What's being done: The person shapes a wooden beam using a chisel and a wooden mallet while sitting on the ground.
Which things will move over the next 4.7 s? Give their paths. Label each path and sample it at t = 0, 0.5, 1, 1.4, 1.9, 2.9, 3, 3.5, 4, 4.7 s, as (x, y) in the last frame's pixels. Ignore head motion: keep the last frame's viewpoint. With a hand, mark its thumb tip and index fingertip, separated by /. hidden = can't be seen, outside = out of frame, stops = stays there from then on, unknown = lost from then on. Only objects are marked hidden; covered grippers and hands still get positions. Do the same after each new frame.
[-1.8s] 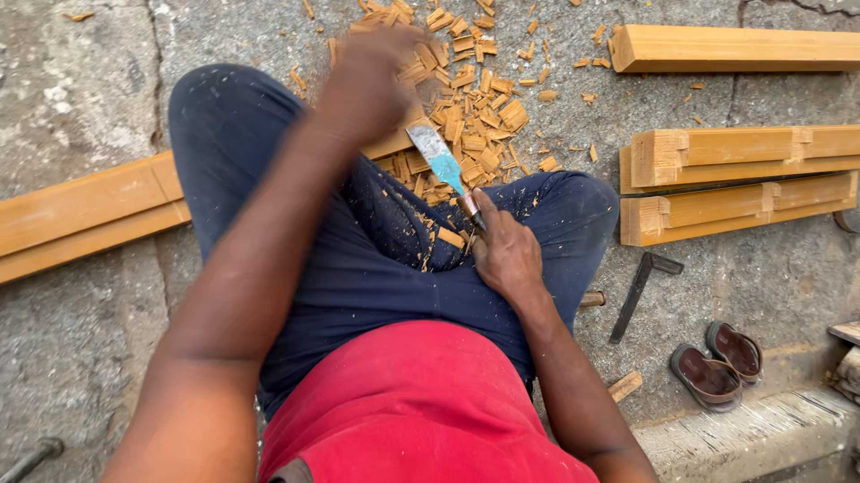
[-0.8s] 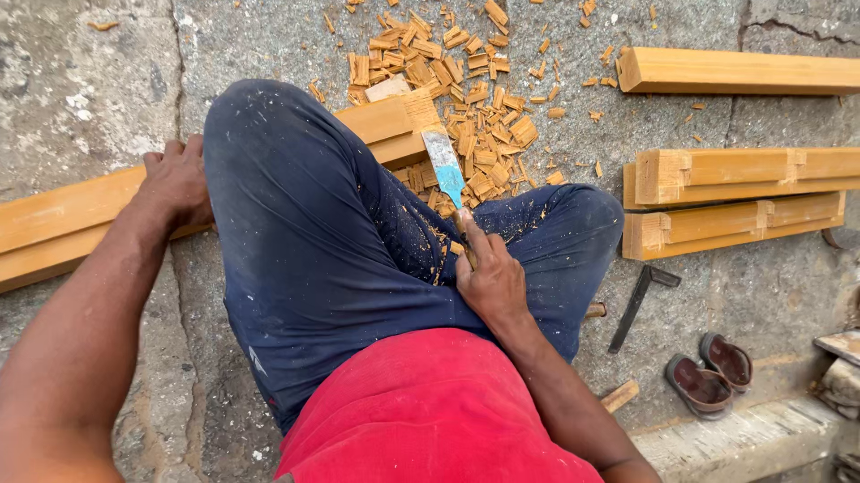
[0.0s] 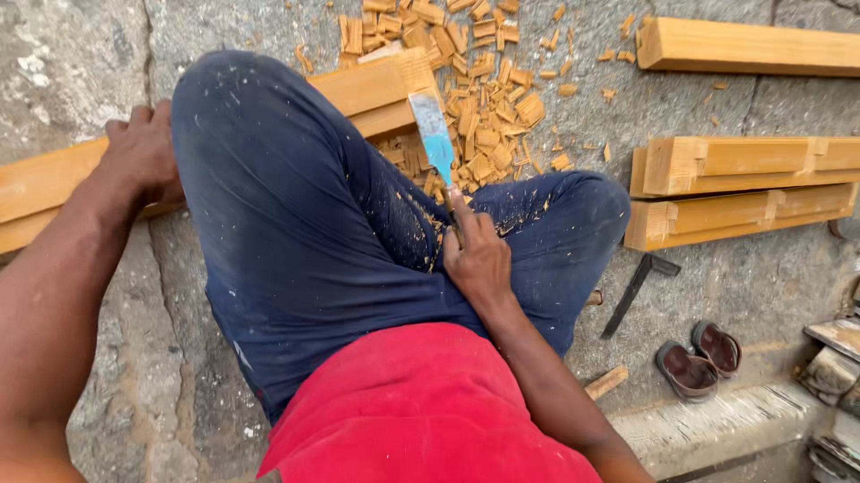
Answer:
wide chisel with blue blade: (442, 161) (453, 132) (460, 160) (459, 121) (450, 157) (566, 193) (568, 182) (576, 160) (653, 275) outside
long rebated wooden beam: (101, 181) (92, 172) (88, 172) (83, 169) (81, 187) (115, 260) stops
left hand: (221, 177)/(200, 123) (219, 178)/(200, 116) (206, 173)/(201, 107) (204, 178)/(201, 123) (207, 172)/(189, 114) (358, 64)/outside (398, 128)/(364, 74) (388, 42)/(365, 29) (502, 181)/(554, 151) (596, 232)/(620, 180)
right hand: (456, 237)/(459, 197) (457, 212)/(460, 172) (457, 224)/(460, 189) (456, 207)/(464, 167) (443, 218)/(454, 179) (491, 193)/(516, 164) (490, 192)/(516, 164) (491, 190)/(510, 162) (579, 190)/(536, 166) (537, 264)/(587, 232)

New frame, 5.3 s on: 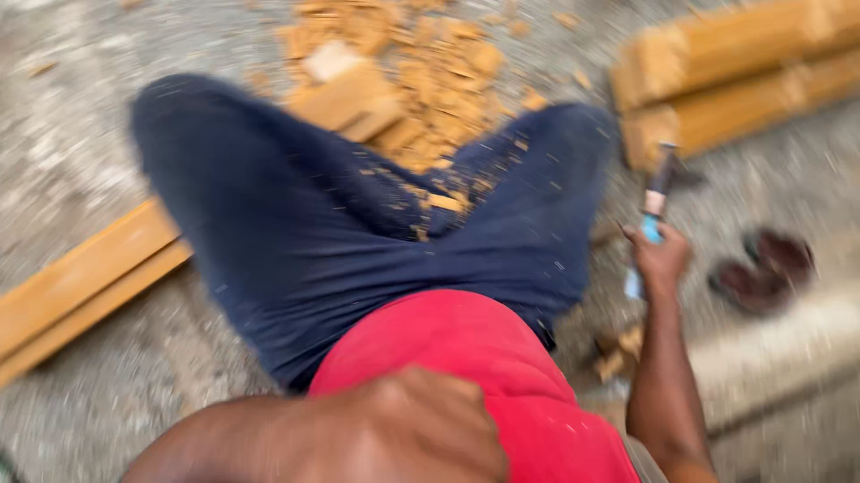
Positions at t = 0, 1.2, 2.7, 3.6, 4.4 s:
wide chisel with blue blade: (653, 215) (631, 295) stops
long rebated wooden beam: (155, 241) (155, 241) (608, 129) (536, 164) (451, 150)
wooden marking gauge: (621, 354) (669, 348) (697, 365) (653, 347) (725, 217)
left hand: outside (301, 204)/(282, 180) (124, 171)/(118, 168) (459, 108)/(457, 86) (463, 199)/(453, 202)
right hand: (629, 230)/(641, 234) (644, 310)/(661, 293) (735, 103)/outside (663, 370)/(679, 338) (729, 256)/(755, 221)

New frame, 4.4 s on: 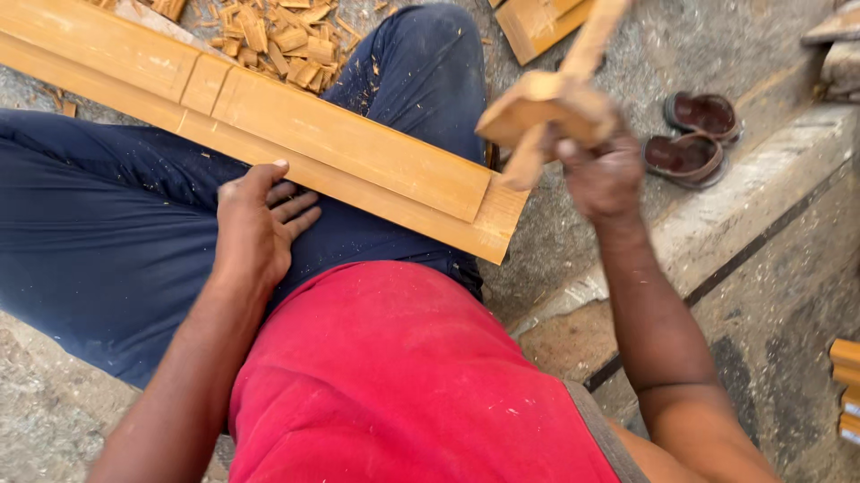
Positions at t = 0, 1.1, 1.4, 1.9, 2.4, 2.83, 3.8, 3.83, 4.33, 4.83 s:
long rebated wooden beam: (228, 107) (273, 135) (295, 131) (265, 109) (259, 93) (250, 85) (240, 80) (237, 77) (249, 86) (234, 77)
wooden marking gauge: (554, 107) (511, 215) (526, 184) (255, 6) (246, 14) (245, 10) outside outside outside outside
left hand: (276, 163)/(279, 167) (263, 143)/(294, 132) (270, 135)/(305, 127) (278, 137)/(317, 129) (292, 137)/(322, 130) (297, 134)/(325, 126) (306, 135)/(334, 129) (306, 135)/(334, 129) (303, 139)/(329, 132) (304, 140)/(326, 131)
right hand: (564, 148)/(579, 104) (499, 257)/(507, 189) (523, 229)/(530, 163) (286, 53)/outside (274, 69)/outside (266, 57)/outside (222, 23)/outside (221, 22)/outside (240, 43)/outside outside

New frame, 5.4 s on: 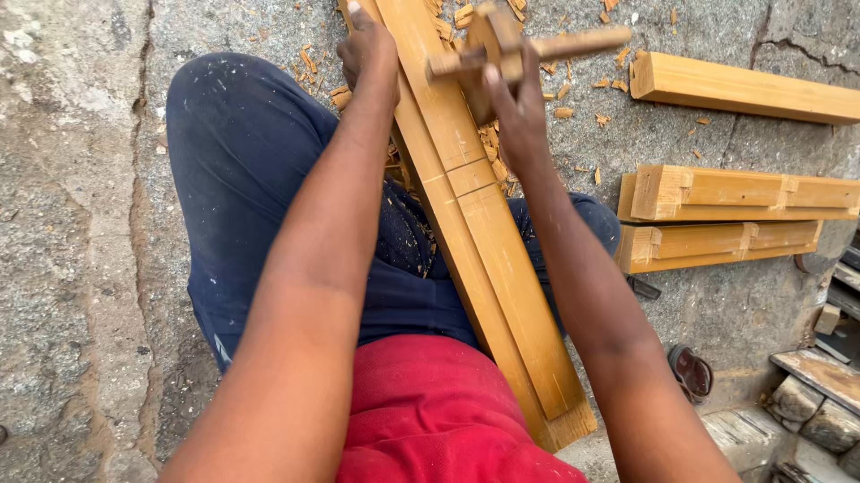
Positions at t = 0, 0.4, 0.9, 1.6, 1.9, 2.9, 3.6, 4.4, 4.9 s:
long rebated wooden beam: (457, 181) (461, 190) (460, 184) (461, 187) (460, 187) (447, 161) (445, 154) (515, 203) (543, 161)
wooden marking gauge: (494, 56) hidden hidden hidden hidden (660, 463) outside stops
left hand: (358, 14)/(352, 49) (360, 6)/(371, 45) outside/(381, 38) outside/(393, 34) outside/(386, 37) outside/(374, 25) (426, 26)/(410, 4) outside outside
right hand: (491, 77)/(516, 38) outside outside outside outside (580, 399)/(591, 372) (566, 389)/(585, 373) (605, 381)/(657, 341) (692, 340)/(736, 316)

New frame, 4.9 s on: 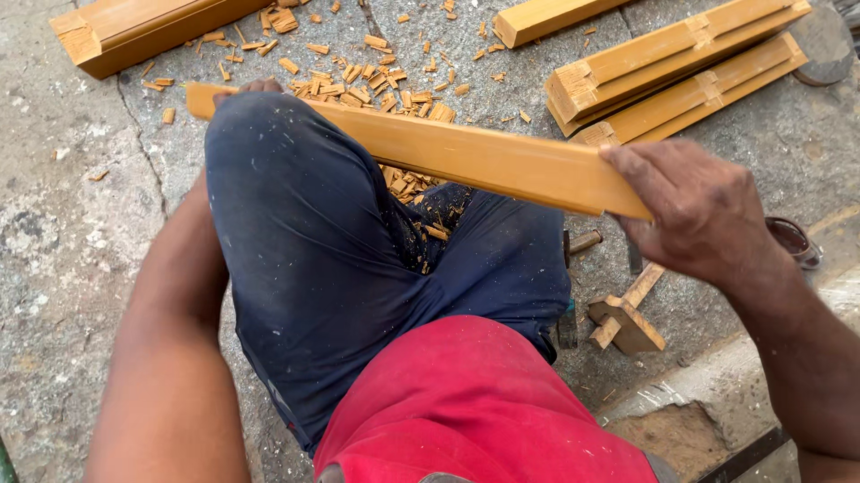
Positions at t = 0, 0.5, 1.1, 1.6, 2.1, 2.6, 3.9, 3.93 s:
long rebated wooden beam: (430, 148) (353, 136) (327, 173) (329, 164) (324, 164) (333, 153) (398, 133) (398, 133)
left hand: (298, 126)/(291, 95) (190, 196)/(200, 193) (231, 240)/(242, 232) (177, 300)/(188, 280) (191, 277)/(207, 263) (213, 270)/(223, 261) (390, 183)/(381, 166) (398, 178)/(390, 161)

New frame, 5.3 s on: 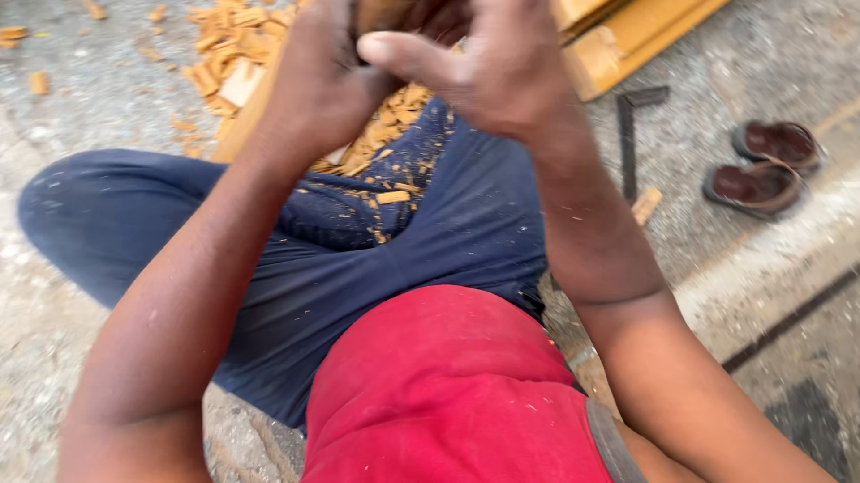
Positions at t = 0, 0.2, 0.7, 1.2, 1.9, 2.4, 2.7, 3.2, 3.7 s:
chisel with metal-ringed wooden handle: (383, 16) (233, 40) (247, 65) (245, 65) (258, 70) (266, 74) (271, 76) (228, 81) (265, 72)
dark wooden club mallet: hidden hidden hidden (611, 153) (243, 88) (253, 81) (306, 15) (363, 54) (355, 79)
left hand: (407, 70)/(388, 16) (296, 85)/(282, 66) (276, 89)/(269, 74) (277, 91)/(258, 79) (278, 93)/(265, 84) (289, 86)/(270, 68) (279, 98)/(276, 86) (256, 99)/(233, 84) (271, 92)/(259, 75)
right hand: (428, 39)/(456, 14) (541, 42)/(568, 17) (561, 167)/(550, 178) (619, 150)/(624, 154) (378, 181)/(340, 116) (365, 167)/(346, 117) (350, 126)/(314, 36) (407, 163)/(384, 100) (396, 185)/(375, 123)

